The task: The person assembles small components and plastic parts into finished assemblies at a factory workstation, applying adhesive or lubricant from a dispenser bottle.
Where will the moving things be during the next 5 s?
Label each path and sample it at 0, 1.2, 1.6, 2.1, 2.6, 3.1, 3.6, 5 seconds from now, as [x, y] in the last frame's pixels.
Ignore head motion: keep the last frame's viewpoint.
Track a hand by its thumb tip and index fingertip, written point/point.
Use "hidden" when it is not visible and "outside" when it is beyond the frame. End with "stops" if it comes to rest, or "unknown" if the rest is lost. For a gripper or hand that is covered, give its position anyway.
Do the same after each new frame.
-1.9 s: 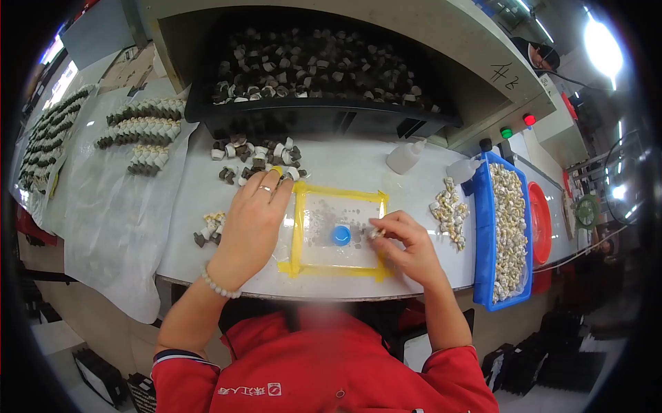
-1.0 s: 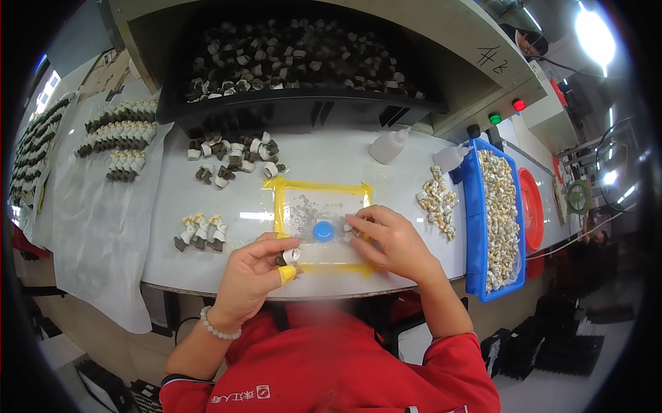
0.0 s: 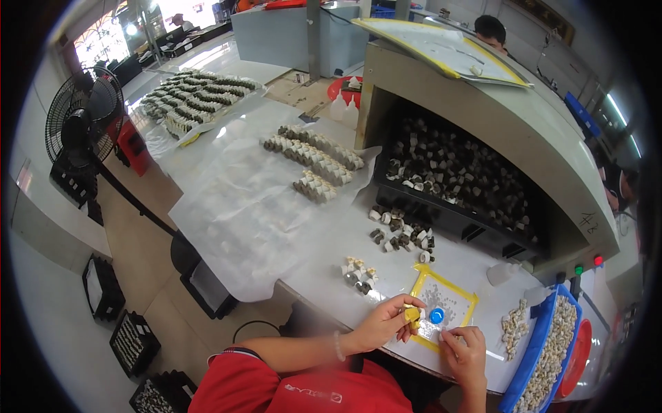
white and olive figurine legs: [418, 313] [396, 305] [394, 303] [407, 321] [413, 322] [416, 322] [416, 323] [364, 297]
white and gold figurine torso: hidden hidden hidden hidden hidden [440, 317] [429, 325] [376, 289]
left hand: [414, 314]/[423, 307] [389, 303]/[395, 291] [384, 300]/[390, 286] [397, 321]/[403, 307] [403, 323]/[406, 312] [407, 325]/[410, 314] [406, 326]/[410, 316] [360, 304]/[363, 290]
right hand: [443, 345]/[446, 335] [430, 334]/[435, 325] [429, 334]/[434, 325] [449, 332]/[453, 324] [438, 323]/[437, 313] [442, 324]/[443, 309] [431, 333]/[432, 317] [461, 334]/[463, 325]

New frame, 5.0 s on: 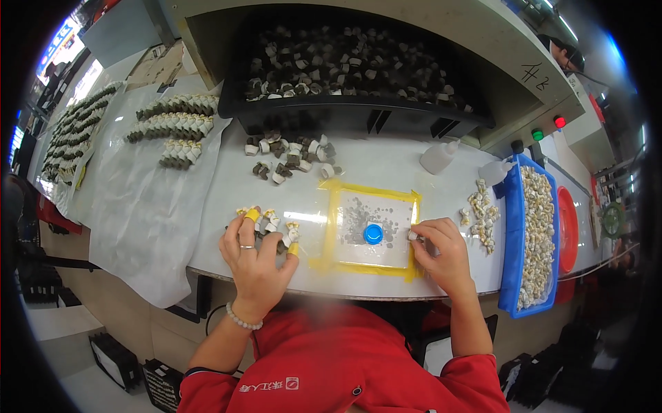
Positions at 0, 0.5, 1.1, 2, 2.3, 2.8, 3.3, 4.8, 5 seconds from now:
white and olive figurine legs: hidden hidden [319, 232] [342, 251] [351, 255] [353, 258] [353, 262] [293, 247] [293, 247]
white and gold figurine torso: [414, 235] [405, 238] [380, 236] [385, 235] [380, 250] [367, 256] [367, 264] [299, 232] [299, 232]
white and olive figurine legs: hidden hidden [262, 169] [262, 169] [262, 169] [262, 169] [262, 169] [274, 176] [329, 240]
white and gold figurine torso: hidden hidden hidden hidden hidden hidden hidden [417, 231] [384, 237]
left hand: [284, 253]/[277, 237] [285, 190]/[280, 169] [323, 239]/[333, 217] [340, 259]/[350, 246] [343, 259]/[356, 254] [345, 262]/[358, 262] [351, 266]/[353, 254] [278, 192]/[278, 170] [327, 253]/[332, 226]
right hand: [419, 242]/[416, 232] [412, 244]/[411, 229] [386, 240]/[379, 229] [387, 245]/[382, 226] [382, 258]/[376, 240] [372, 267]/[364, 249] [376, 270]/[369, 252] [414, 239]/[416, 223] [385, 244]/[383, 227]

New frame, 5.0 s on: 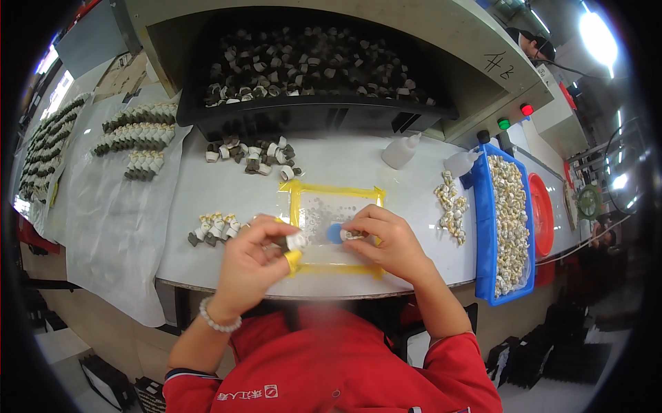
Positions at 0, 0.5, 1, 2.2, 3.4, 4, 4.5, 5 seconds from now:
white and olive figurine legs: [292, 243] [321, 256] [321, 258] [270, 260] stops
white and gold figurine torso: [350, 235] [343, 232] [344, 252] [279, 247] stops
white and olive figurine legs: hidden hidden hidden hidden [276, 188] [311, 261] [328, 282] [334, 273]
white and gold figurine torso: hidden hidden hidden [450, 227] [393, 236] [355, 234] [353, 239] [351, 245]
left hand: [292, 256]/[294, 229] [318, 271]/[318, 246] [318, 272]/[316, 248] [274, 278]/[279, 262] [266, 206]/[269, 186] [302, 267]/[305, 239] [326, 292]/[329, 274] [329, 279]/[327, 261]
right hand: [351, 242]/[348, 226] [346, 240]/[343, 225] [346, 261]/[341, 241] [442, 230]/[449, 223] [393, 245]/[395, 228] [363, 237]/[357, 224] [352, 238]/[344, 229] [360, 251]/[349, 234]

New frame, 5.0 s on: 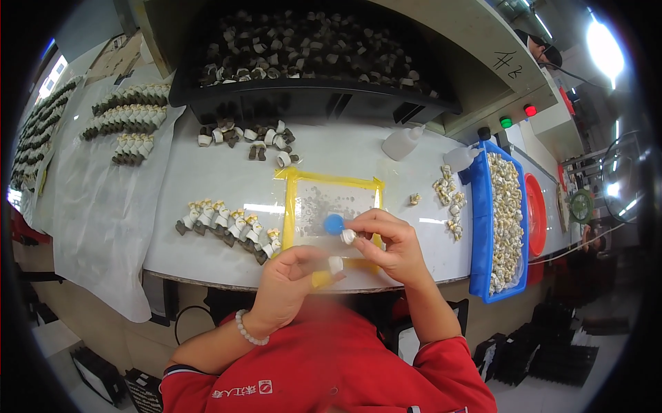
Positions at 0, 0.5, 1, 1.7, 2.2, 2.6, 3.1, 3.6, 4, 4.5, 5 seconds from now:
white and olive figurine legs: [330, 265] [331, 266] [319, 279] [276, 254] hidden hidden hidden hidden hidden hidden hidden
white and gold figurine torso: [349, 236] [346, 264] [331, 278] [285, 245] [278, 247] [278, 247] hidden hidden hidden hidden hidden
left hand: [325, 272]/[323, 253] [324, 273]/[323, 258] [314, 294]/[314, 280] [269, 266]/[256, 244] [264, 270]/[238, 240] [264, 269]/[241, 234] [226, 253]/[233, 230] [222, 250]/[236, 233] [216, 252]/[233, 230] [231, 253]/[233, 228] [246, 249]/[241, 222]
right hand: [358, 243]/[347, 225] [355, 269]/[344, 253] [348, 280]/[337, 265] [349, 270]/[342, 258] unknown

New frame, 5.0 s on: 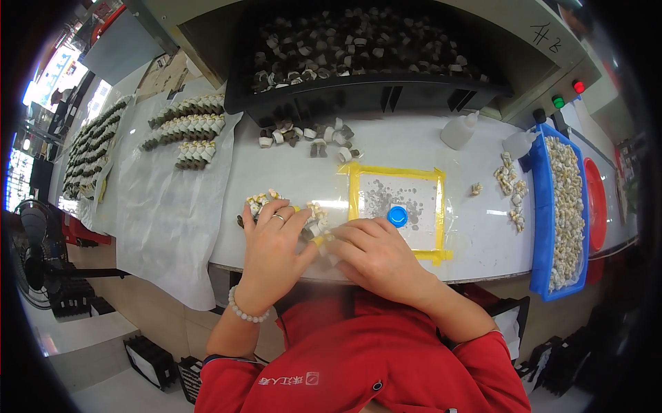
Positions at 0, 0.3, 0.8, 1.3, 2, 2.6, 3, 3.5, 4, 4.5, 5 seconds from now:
left hand: [310, 243]/[305, 217] [305, 244]/[301, 228] [301, 244]/[298, 222] [294, 246]/[301, 227] [322, 269]/[313, 232] [339, 260]/[333, 225] [285, 243]/[260, 201] [175, 159]/[156, 154] [178, 160]/[164, 157] [175, 156]/[164, 157] [280, 235]/[254, 208]
right hand: [347, 262]/[335, 246] [348, 263]/[339, 251] [349, 264]/[339, 252] [344, 263]/[336, 249] [341, 265]/[341, 257] [416, 260]/[413, 253] [455, 253]/[453, 244] stops

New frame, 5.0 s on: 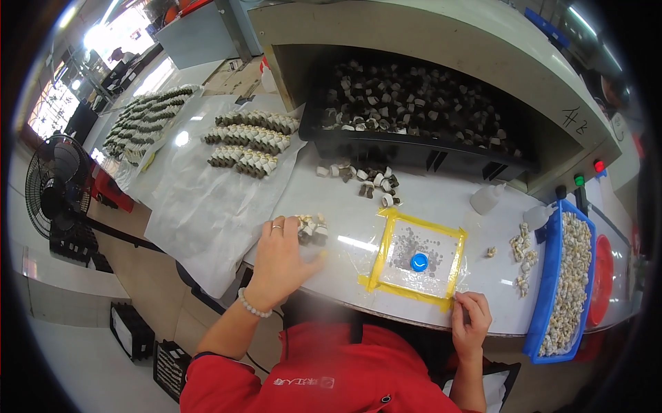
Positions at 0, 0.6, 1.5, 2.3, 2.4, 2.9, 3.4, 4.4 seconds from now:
assembled white, gold and olive figurine: [298, 223] [291, 223] [304, 218] [310, 218] [309, 221] [195, 153] [210, 152] hidden
assembled white, gold and olive figurine: [307, 228] [307, 228] [313, 219] [319, 223] [316, 227] [199, 151] [217, 154] hidden
assembled white, gold and olive figurine: [320, 230] [320, 230] hidden [325, 231] [322, 234] [202, 151] [223, 155] hidden
left hand: [314, 254]/[299, 225] [289, 241]/[292, 224] [308, 236]/[304, 224] [322, 247]/[317, 229] [319, 249]/[313, 231] [202, 160]/[192, 152] [204, 155]/[202, 152] [347, 194]/[345, 163]
right hand: [458, 305]/[459, 297] [396, 298]/[393, 285] [332, 245]/[330, 228] [347, 274]/[345, 255] [366, 294]/[364, 278] [466, 310]/[468, 297] [461, 306]/[463, 296] [453, 306]/[457, 296]

